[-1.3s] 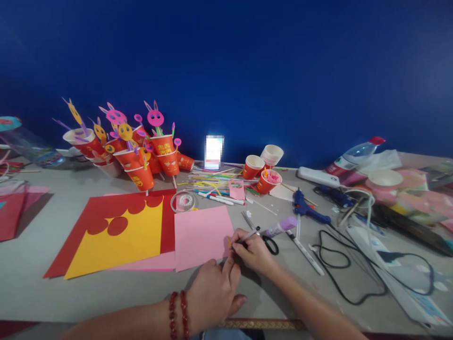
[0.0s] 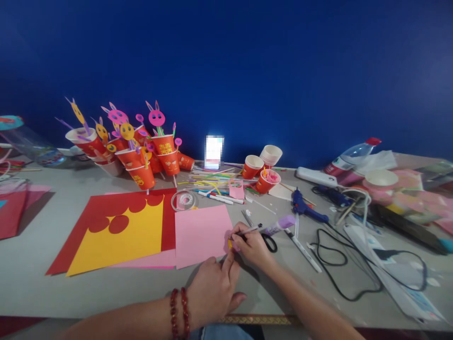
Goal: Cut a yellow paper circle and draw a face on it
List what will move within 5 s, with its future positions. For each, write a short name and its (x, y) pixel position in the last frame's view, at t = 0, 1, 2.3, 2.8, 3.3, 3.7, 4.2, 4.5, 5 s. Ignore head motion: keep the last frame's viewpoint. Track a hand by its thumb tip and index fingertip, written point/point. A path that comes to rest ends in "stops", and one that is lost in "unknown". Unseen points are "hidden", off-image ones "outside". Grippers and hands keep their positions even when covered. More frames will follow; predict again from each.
black and white pen: (248, 230) hidden (274, 273) (268, 277) (270, 274) stops
small yellow paper cutout: (230, 245) (229, 243) (226, 268) (223, 270) (220, 272) (233, 242) (246, 211) stops
white marker: (222, 199) (222, 199) (222, 199) (222, 199) (222, 199) (222, 199) (222, 199) (222, 199) (219, 208)
left hand: (245, 297)/(235, 263) (245, 297)/(235, 263) (224, 285)/(228, 267) (225, 270)/(222, 268) (222, 267)/(220, 265) (231, 236)/(231, 239) (225, 196)/(227, 199) (224, 196)/(225, 193) (221, 197)/(221, 192)

